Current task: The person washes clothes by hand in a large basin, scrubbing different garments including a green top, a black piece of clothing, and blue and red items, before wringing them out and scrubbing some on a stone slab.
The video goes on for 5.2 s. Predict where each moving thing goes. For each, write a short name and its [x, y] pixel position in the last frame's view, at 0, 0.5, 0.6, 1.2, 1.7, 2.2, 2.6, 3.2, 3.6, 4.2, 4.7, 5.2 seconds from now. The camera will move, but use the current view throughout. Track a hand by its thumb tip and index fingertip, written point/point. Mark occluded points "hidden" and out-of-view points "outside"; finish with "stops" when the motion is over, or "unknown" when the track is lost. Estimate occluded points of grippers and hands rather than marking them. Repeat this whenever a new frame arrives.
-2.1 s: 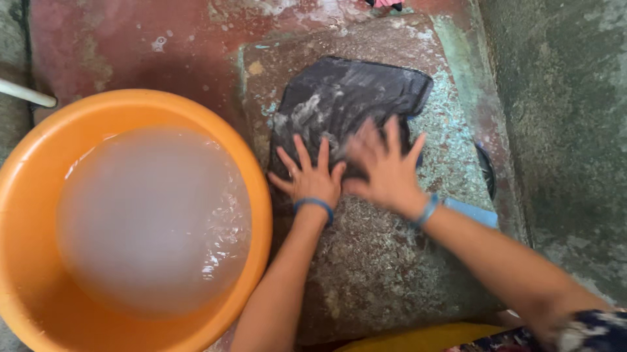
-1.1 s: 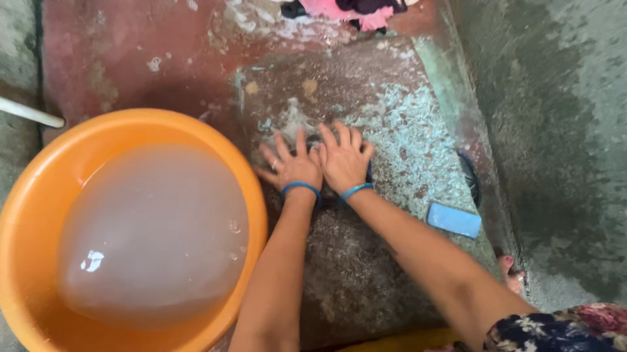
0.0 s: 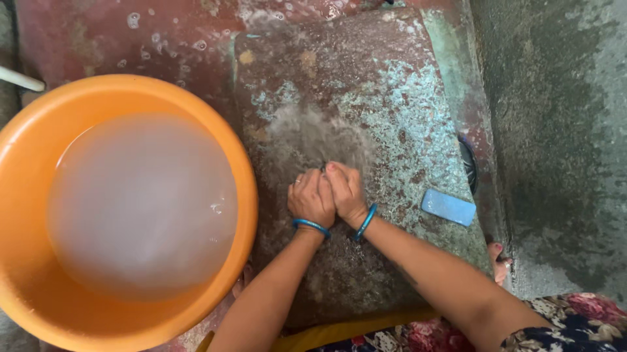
blue and dark grey garment: [327, 194] [332, 205] [330, 201] [336, 155] [337, 170] [315, 175] [305, 160] [334, 154] [322, 143] [325, 177] [326, 177] [329, 183]
left hand: [326, 177]/[323, 182] [324, 168]/[323, 174] [324, 167]/[321, 174] [325, 117]/[328, 94] [163, 154]/[163, 154] [193, 130]/[204, 128] [213, 131]/[246, 132] [265, 118]/[282, 106] [328, 136]/[306, 109] [326, 139]/[317, 141] [319, 156]/[313, 154] [321, 160]/[314, 160]
right hand: [331, 166]/[329, 180] [331, 158]/[328, 172] [330, 158]/[328, 170] [362, 109]/[347, 92] [391, 204]/[376, 198] [308, 173]/[291, 152] [303, 167]/[292, 146] [312, 137]/[317, 130] [343, 177]/[346, 166] [337, 141]/[332, 139] [328, 151]/[323, 150] [341, 151]/[333, 163]

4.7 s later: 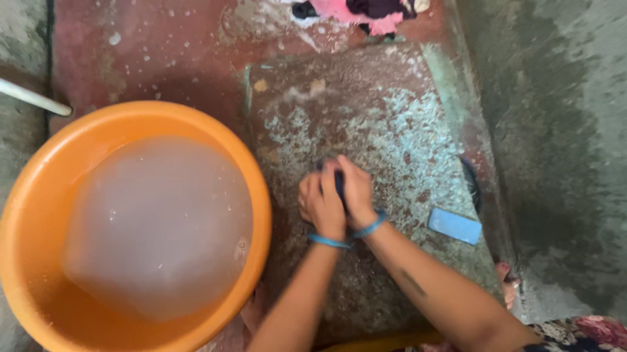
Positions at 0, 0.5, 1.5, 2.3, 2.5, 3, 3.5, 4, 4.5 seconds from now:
blue and dark grey garment: [337, 186] [339, 192] [343, 204] [344, 212] [353, 212] [324, 169] [330, 174] [350, 155] [373, 110]
left hand: [331, 166]/[325, 164] [333, 169]/[325, 170] [350, 191]/[344, 194] [349, 205]/[338, 186] [354, 192]/[343, 177] [148, 158]/[155, 162] [263, 134]/[274, 129] [241, 119]/[275, 117] [141, 157]/[150, 157]
right hand: [339, 161]/[334, 160] [352, 161]/[343, 173] [359, 179]/[353, 199] [354, 207]/[357, 197] [374, 209]/[381, 196] [340, 284]/[331, 270] [299, 193]/[295, 165] [299, 163]/[304, 147] [446, 120]/[426, 98]

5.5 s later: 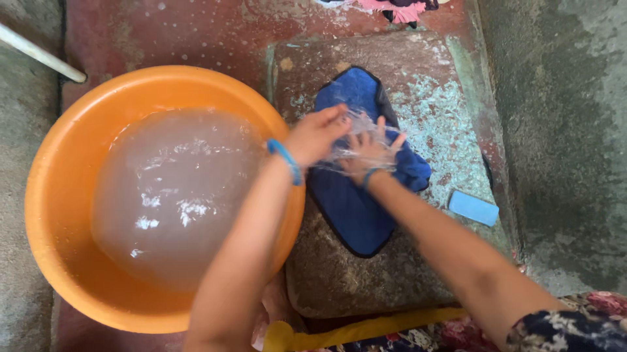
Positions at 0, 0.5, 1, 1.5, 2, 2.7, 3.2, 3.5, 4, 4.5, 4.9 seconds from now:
blue and dark grey garment: [362, 164] [358, 156] [368, 165] [352, 183] [364, 193] [367, 208] [372, 211] [372, 212] [385, 201] [313, 145] [181, 179]
left hand: [338, 122]/[339, 110] [359, 152]/[332, 133] [368, 160]/[360, 161] [370, 171]/[356, 168] [372, 174]/[365, 171] [380, 208]/[370, 203] [376, 193]/[370, 197] [376, 192]/[369, 197] [393, 223]/[389, 188] [246, 129]/[251, 94] [145, 198]/[139, 176]
right hand: [337, 165]/[345, 131] [354, 150]/[365, 146] [371, 179]/[376, 158] [376, 163]/[362, 168] [377, 172]/[369, 176] [383, 193]/[376, 205] [383, 184]/[376, 201] [384, 182]/[376, 200] [394, 201]/[391, 196] [361, 157]/[359, 138] [268, 181]/[255, 180]

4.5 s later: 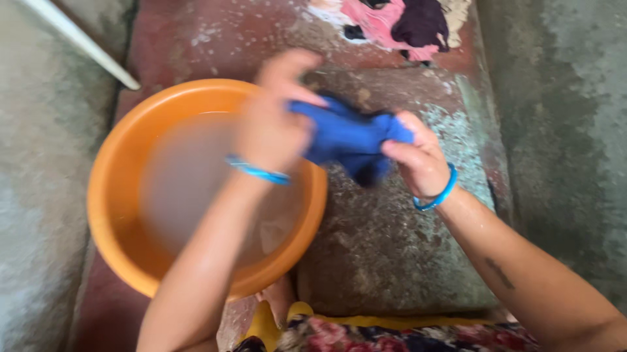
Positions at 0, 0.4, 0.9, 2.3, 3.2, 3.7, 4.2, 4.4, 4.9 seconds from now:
blue and dark grey garment: [348, 137] [242, 163] [258, 188] [271, 215] [249, 169] [286, 158] [365, 136] [368, 172] [366, 195]
left hand: [297, 121]/[310, 91] [200, 179]/[196, 160] [259, 214]/[256, 211] [237, 202]/[237, 194] [263, 218]/[261, 207] [263, 227]/[263, 189] [367, 151]/[359, 129] [388, 181]/[381, 168] [381, 165]/[373, 167]
right hand: [385, 151]/[383, 137] [300, 175]/[289, 174] [293, 230]/[287, 221] [285, 205]/[290, 192] [273, 235]/[271, 213] [261, 140]/[262, 127] [390, 180]/[389, 174] [414, 189]/[419, 175] [391, 168]/[386, 172]

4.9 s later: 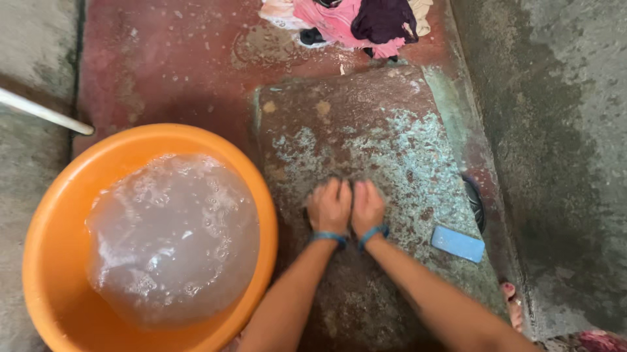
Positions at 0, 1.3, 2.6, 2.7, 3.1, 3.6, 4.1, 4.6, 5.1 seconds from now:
blue and dark grey garment: [345, 200] [358, 226] outside outside outside stops
left hand: [344, 180]/[337, 181] [360, 210]/[356, 214] outside outside outside outside [359, 169]/[344, 155] [330, 141]/[299, 134] [337, 139]/[304, 132]
right hand: [357, 180]/[354, 183] [369, 195]/[364, 212] outside outside outside outside [384, 149]/[381, 127] [343, 82]/[352, 47] [367, 47]/[365, 29]

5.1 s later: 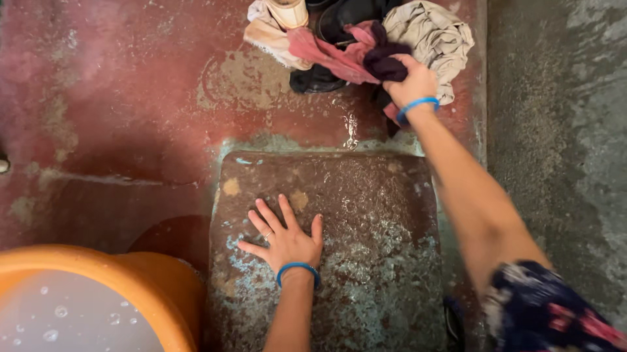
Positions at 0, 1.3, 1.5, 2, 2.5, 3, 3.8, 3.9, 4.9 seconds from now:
bunch of dark purple and pink clothes: [377, 64] [338, 263] [338, 263] [338, 263] [327, 311] outside [398, 309] [371, 263] [362, 233]
beige garment: [434, 39] [415, 56] [427, 106] [490, 291] [490, 291] [490, 291] [490, 291] [490, 291] hidden
left hand: [318, 217]/[278, 197] [318, 230]/[284, 210] [315, 230]/[282, 211] [320, 227]/[283, 204] [316, 301]/[298, 283] outside outside/[349, 348] [340, 317]/[332, 305] [318, 261]/[303, 244]
right hand: [384, 88]/[387, 62] [434, 90]/[439, 46] [446, 132]/[453, 119] [405, 199]/[410, 187] outside/[333, 332] outside/[361, 351] outside/[449, 351] [406, 317]/[418, 304] [373, 240]/[385, 225]

